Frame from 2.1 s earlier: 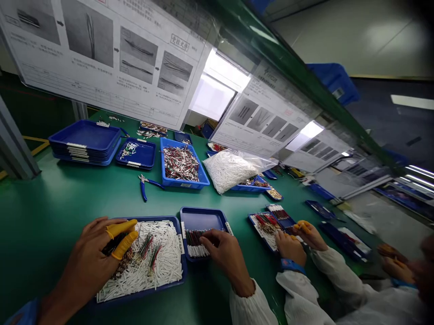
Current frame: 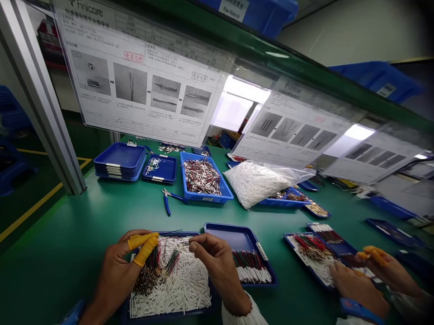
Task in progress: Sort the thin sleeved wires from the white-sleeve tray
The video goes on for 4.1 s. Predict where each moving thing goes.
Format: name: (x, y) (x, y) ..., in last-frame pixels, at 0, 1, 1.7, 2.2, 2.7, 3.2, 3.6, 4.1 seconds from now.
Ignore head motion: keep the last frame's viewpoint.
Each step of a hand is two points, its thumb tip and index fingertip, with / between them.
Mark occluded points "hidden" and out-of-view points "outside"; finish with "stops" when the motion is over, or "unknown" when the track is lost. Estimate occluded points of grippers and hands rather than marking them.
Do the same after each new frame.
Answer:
bundle of thin colored wires: (138, 252) (146, 265) (146, 268) (143, 261) stops
thin sleeved wire: (175, 237) (176, 251) (175, 246) (182, 235) (179, 239) (178, 237) (179, 233) (176, 240)
left hand: (155, 244)/(157, 237) (165, 259)/(167, 261) (166, 261)/(169, 266) (161, 253)/(163, 252) stops
right hand: (188, 244)/(187, 247) (184, 239)/(182, 238) (183, 238)/(180, 236) (194, 232)/(192, 237) (189, 245)/(186, 252) (188, 236)/(187, 241) (197, 229)/(196, 230) (188, 234)/(187, 234)

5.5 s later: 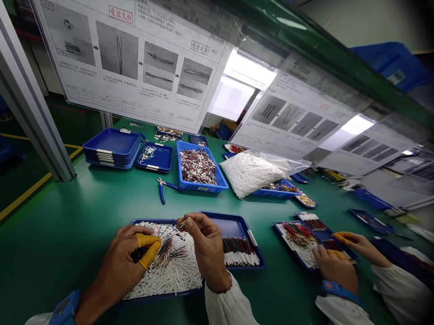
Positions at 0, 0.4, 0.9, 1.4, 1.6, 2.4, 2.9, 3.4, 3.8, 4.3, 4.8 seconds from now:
left hand: (159, 244)/(161, 243) (158, 243)/(159, 244) (158, 244)/(160, 241) (159, 250)/(164, 246) (159, 250)/(164, 246) (160, 250)/(164, 246) (159, 249)/(163, 248) (153, 239)/(157, 233) (158, 245)/(162, 242) stops
right hand: (187, 219)/(184, 218) (186, 220)/(183, 218) (186, 219)/(182, 216) (187, 219)/(182, 215) (186, 221)/(181, 216) (183, 221)/(180, 216) (183, 222)/(177, 213) (171, 234)/(169, 224) (164, 234)/(163, 236) (168, 231)/(168, 237) (164, 236)/(163, 239)

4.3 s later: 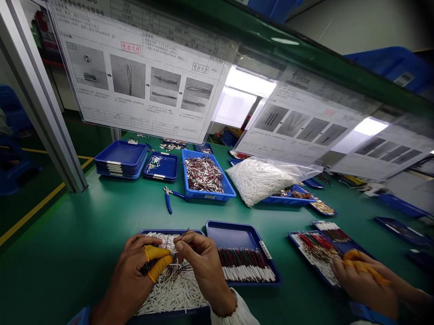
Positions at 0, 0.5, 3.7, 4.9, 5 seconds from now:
bundle of thin colored wires: (149, 265) (148, 266) hidden (145, 265) (140, 260)
thin sleeved wire: (178, 242) (177, 244) (253, 262) hidden hidden
right hand: (176, 243)/(176, 249) (172, 248)/(171, 252) (257, 261)/(255, 263) (188, 257)/(184, 260) (191, 255)/(187, 260)

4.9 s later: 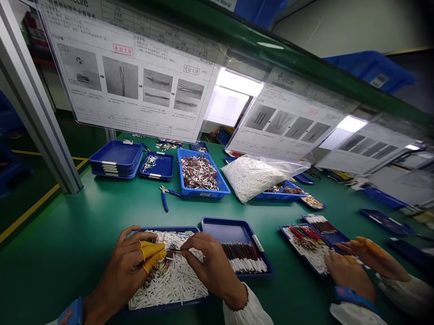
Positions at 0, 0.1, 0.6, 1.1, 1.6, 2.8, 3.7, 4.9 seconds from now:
thin sleeved wire: (174, 251) (173, 247) (169, 242) (171, 242) (174, 241) stops
left hand: (161, 255)/(166, 247) (158, 250)/(163, 243) (157, 247)/(160, 237) (163, 249)/(164, 244) (164, 252)/(165, 251) (167, 257)/(169, 256) (167, 259)/(169, 256) (163, 254)/(163, 252)
right hand: (184, 251)/(180, 255) (186, 250)/(183, 254) (166, 255)/(166, 239) (175, 235)/(174, 229) (185, 228)/(183, 239) (183, 231)/(182, 235) (180, 232)/(186, 245) (184, 244)/(180, 247)

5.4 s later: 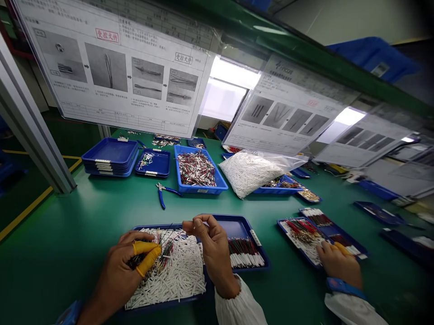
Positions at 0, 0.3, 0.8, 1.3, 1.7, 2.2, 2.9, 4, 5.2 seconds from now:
thin sleeved wire: (176, 225) (175, 232) (170, 235) (173, 233) (173, 236) (172, 235) (173, 235) (171, 237) (173, 240)
right hand: (195, 218)/(191, 223) (189, 222)/(188, 227) (183, 225)/(183, 229) (183, 233)/(180, 232) (179, 241)/(176, 242) (185, 227)/(185, 229) (190, 224)/(187, 223) stops

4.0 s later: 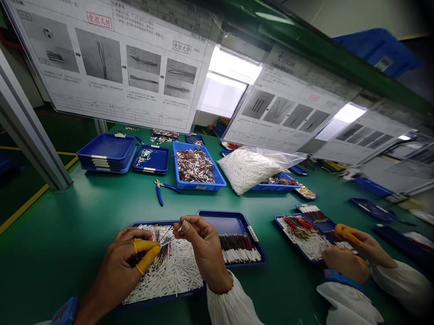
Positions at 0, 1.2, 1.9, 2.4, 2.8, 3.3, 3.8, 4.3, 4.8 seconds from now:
thin sleeved wire: (168, 233) (170, 236) (169, 237) (166, 237) (161, 242) (162, 241) (163, 236) (160, 238) (160, 242)
right hand: (184, 222)/(181, 220) (185, 222)/(184, 219) (178, 227)/(175, 224) (169, 243)/(169, 227) (160, 241)/(161, 242) (161, 243)/(162, 243) (160, 241)/(163, 244) (157, 247)/(160, 242) (157, 243)/(158, 244)

